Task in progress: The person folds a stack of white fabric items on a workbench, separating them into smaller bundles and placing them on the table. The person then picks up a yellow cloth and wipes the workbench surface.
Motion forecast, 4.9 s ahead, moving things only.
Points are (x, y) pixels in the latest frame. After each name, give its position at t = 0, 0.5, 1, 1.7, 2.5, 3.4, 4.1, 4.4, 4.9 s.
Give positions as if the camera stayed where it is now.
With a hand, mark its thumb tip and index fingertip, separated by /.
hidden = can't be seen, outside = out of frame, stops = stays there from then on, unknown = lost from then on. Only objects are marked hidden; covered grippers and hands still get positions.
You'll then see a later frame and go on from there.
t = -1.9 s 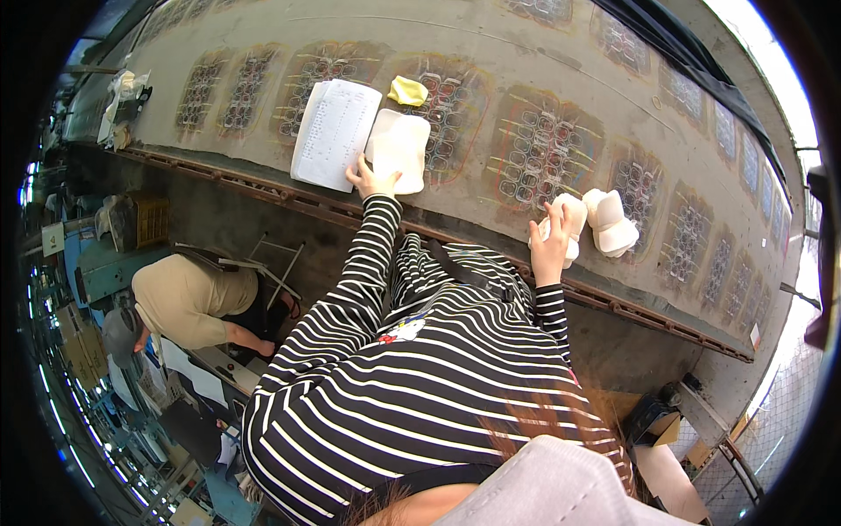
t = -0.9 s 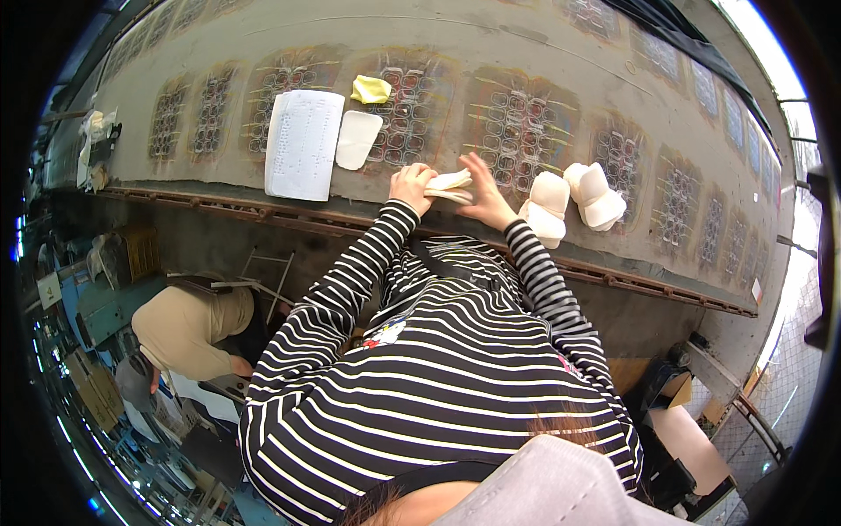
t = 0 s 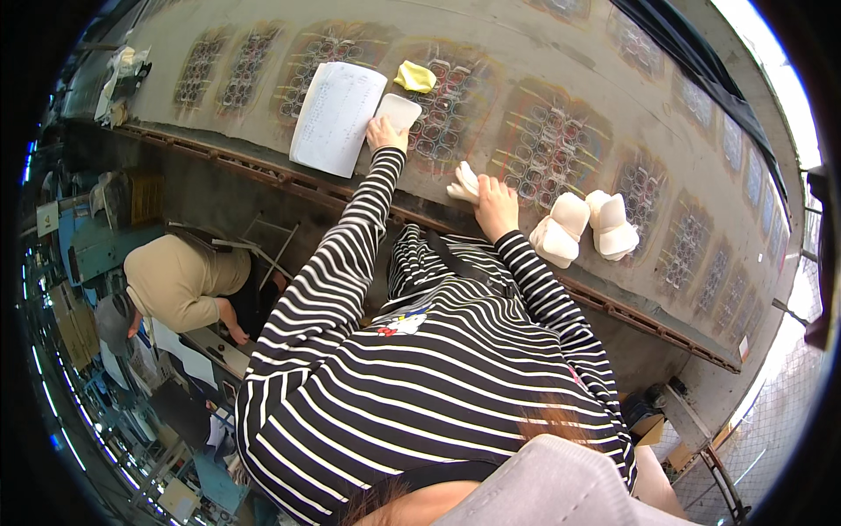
stack of white fabric pieces: (465, 185) (481, 190) (532, 211) (546, 213) (507, 198) (524, 178) (524, 200) (527, 210) (528, 210)
single white fabric piece: (396, 118) (399, 116) (398, 118) (402, 119) (399, 116) (577, 240) hidden hidden hidden
left hand: (408, 133)/(390, 118) (410, 130)/(404, 120) (408, 132)/(405, 125) (393, 119)/(394, 115) (386, 107)/(379, 107) (531, 227)/(502, 150) (529, 249)/(528, 186) (526, 253)/(523, 186) (519, 262)/(514, 173)
right hand: (482, 201)/(483, 182) (486, 203)/(499, 187) (529, 217)/(545, 208) (538, 217)/(551, 211) (506, 218)/(518, 199) (515, 220)/(580, 189) (531, 244)/(560, 201) (548, 245)/(576, 212) (541, 247)/(561, 227)

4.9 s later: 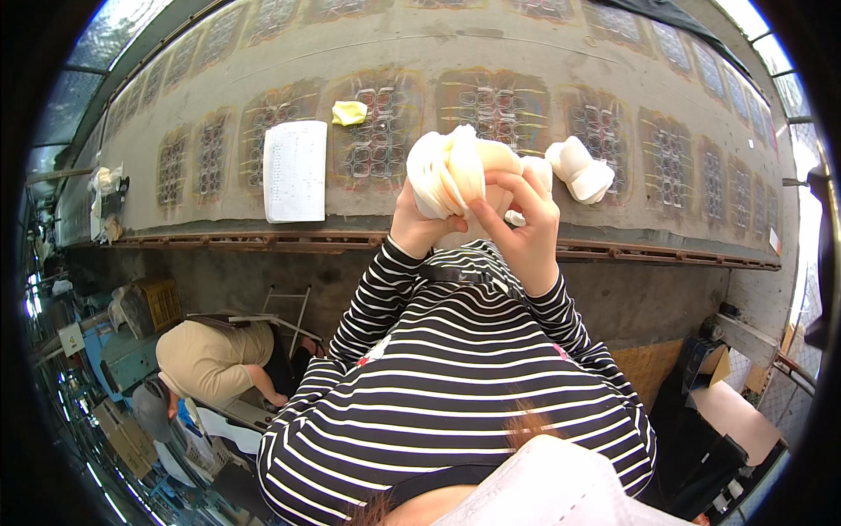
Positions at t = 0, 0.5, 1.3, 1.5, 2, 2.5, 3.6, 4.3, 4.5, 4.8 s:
stack of white fabric pieces: (456, 178) (447, 191) (452, 204) (455, 201) (439, 253) (463, 269) (504, 318) (444, 330) (430, 397) (472, 453)
left hand: (472, 230)/(440, 154) (459, 236)/(446, 160) (462, 251)/(450, 165) (465, 253)/(444, 157) (426, 264)/(421, 193) (468, 284)/(473, 241) (519, 326)/(502, 314) (445, 343)/(443, 315) (445, 407)/(433, 379) (461, 426)/(438, 410)
right hand: (476, 203)/(486, 176) (475, 208)/(458, 184) (474, 221)/(478, 208) (478, 217)/(473, 205) (463, 267)/(474, 211) (491, 262)/(489, 224) (583, 44)/(586, 45) (461, 293)/(435, 266) (448, 388)/(403, 369) (501, 467)/(459, 493)

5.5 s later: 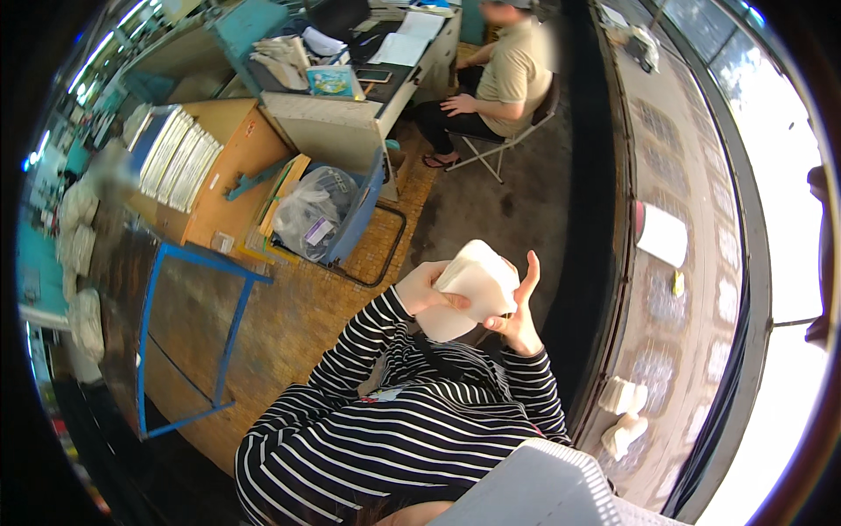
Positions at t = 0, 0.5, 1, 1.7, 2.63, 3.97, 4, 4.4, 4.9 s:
stack of white fabric pieces: (469, 288) (478, 346) (589, 407) (613, 385) (585, 410) (583, 480) stops
bundle of white fabric pieces: (623, 396) (623, 396) (623, 396) (623, 396) (623, 396) (605, 414) (606, 414) (617, 412) (606, 408)
left hand: (469, 305)/(472, 279) (485, 354)/(496, 331) (595, 419)/(602, 401) (632, 392)/(629, 382) (614, 410)/(609, 405) (601, 405)/(590, 397) (606, 406)/(594, 400) (605, 413)/(609, 394) (599, 400)/(598, 386)
right hand: (484, 324)/(532, 252) (509, 350)/(534, 314) (602, 439)/(619, 433) (630, 466)/(631, 469) (603, 452)/(598, 443) (600, 432)/(613, 429) (601, 433)/(613, 431) (607, 435)/(618, 430) (611, 428)/(621, 425)

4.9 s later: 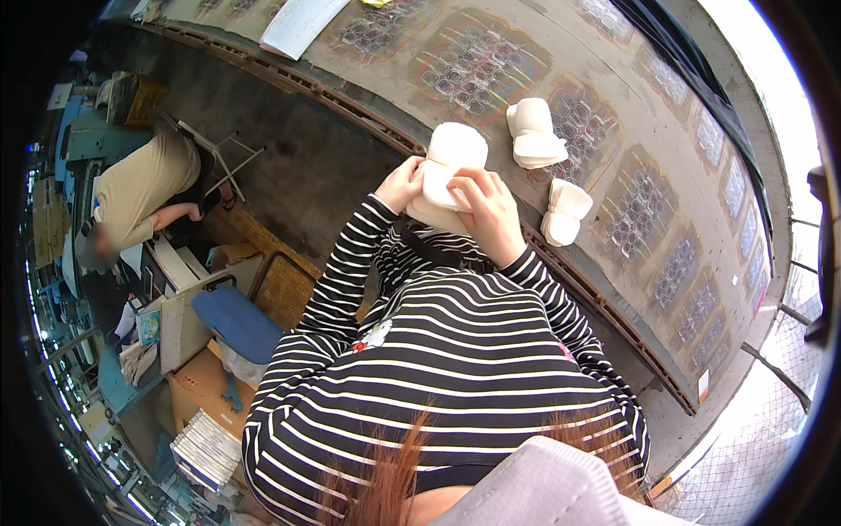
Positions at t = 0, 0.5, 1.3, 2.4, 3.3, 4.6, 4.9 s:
stack of white fabric pieces: (565, 213) (565, 213) (565, 213) (565, 213) (569, 208) (672, 198) (532, 127)
bundle of white fabric pieces: (449, 174) (431, 153) (443, 215) (444, 197) (484, 188) (697, 194) (533, 144)
bundle of white fabric pieces: (535, 133) (535, 133) (535, 133) (535, 133) (535, 133) (525, 135) (507, 160)
left hand: (435, 178)/(429, 162) (425, 160)/(405, 145) (429, 238)/(422, 193) (435, 202)/(415, 194) (477, 182)/(476, 171) (522, 135)/(513, 129) (505, 130)/(488, 126)
right hand: (463, 193)/(464, 179) (462, 267)/(456, 261) (462, 213)/(453, 211) (440, 242)/(447, 238) (547, 218)/(578, 208) (679, 196)/(661, 159) (546, 136)/(564, 119)

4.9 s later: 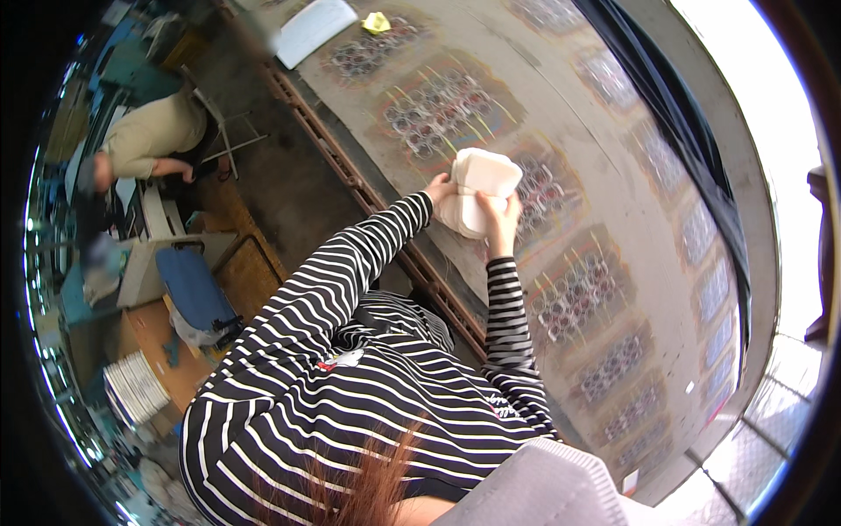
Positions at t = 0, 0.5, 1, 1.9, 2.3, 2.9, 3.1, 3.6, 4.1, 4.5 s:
stack of white fabric pieces: (482, 184) (480, 160) (250, 211) (306, 81) (360, 76) (341, 73) (339, 71) (317, 57) stops
bundle of white fabric pieces: (474, 201) (479, 168) (260, 220) (307, 93) (357, 90) (339, 84) stops
bundle of white fabric pieces: (459, 212) (464, 178) (257, 236) (297, 102) (349, 98) (334, 92) (333, 91) (340, 97) stops
yellow cloth: (376, 22) (376, 22) (376, 22) (376, 22) (376, 22) (376, 22) (376, 22) (368, 19) (327, 75) (322, 77)
left hand: (463, 181)/(454, 174) (441, 131)/(469, 137) (241, 215)/(266, 205) (288, 87)/(311, 93) (344, 82)/(356, 95) (331, 73)/(329, 79) (322, 73)/(319, 82) (309, 70)/(311, 62) (334, 67)/(335, 68) (332, 72)/(334, 67)
right hand: (487, 195)/(517, 182) (499, 173)/(485, 167) (242, 219)/(248, 211) (288, 80)/(301, 79) (343, 67)/(354, 72) (364, 48)/(376, 54) (398, 35)/(415, 29) (367, 31)/(370, 23) (325, 85)/(325, 67) (331, 85)/(332, 59)

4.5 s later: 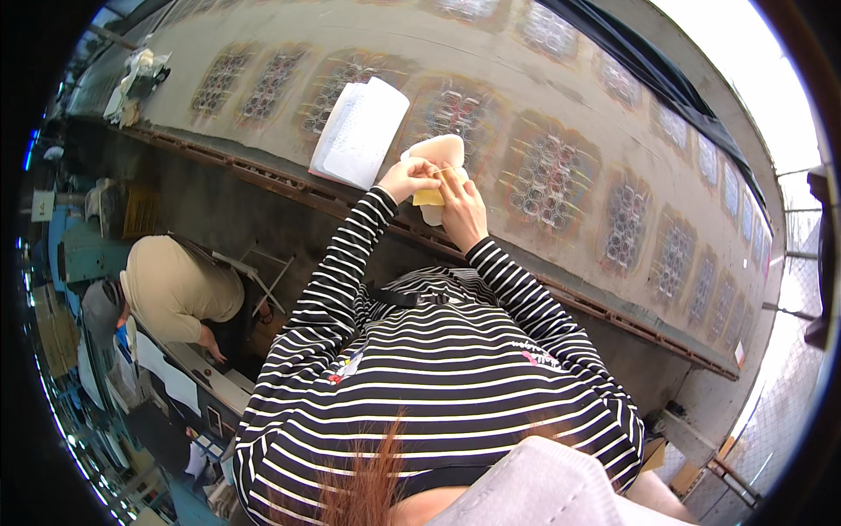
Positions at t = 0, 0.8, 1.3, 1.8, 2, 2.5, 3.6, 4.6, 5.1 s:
yellow cloth: (428, 195) (424, 194) (415, 177) (410, 164) (415, 165) (411, 159) (422, 165) (440, 177) (440, 177)
left hand: (432, 184)/(427, 176) (416, 169)/(409, 165) (406, 169)/(398, 165) (397, 163)/(396, 162) (405, 168)/(404, 158) (399, 168)/(402, 153) (417, 174)/(416, 158) (602, 351)/(612, 342) (664, 357)/(673, 351)
right hand: (449, 201)/(437, 171) (417, 171)/(421, 162) (422, 155)/(427, 151) (428, 148)/(436, 145) (429, 150)/(435, 145) (425, 177)/(426, 167) (469, 205)/(466, 184) (577, 410)/(587, 406) (650, 416)/(655, 412)

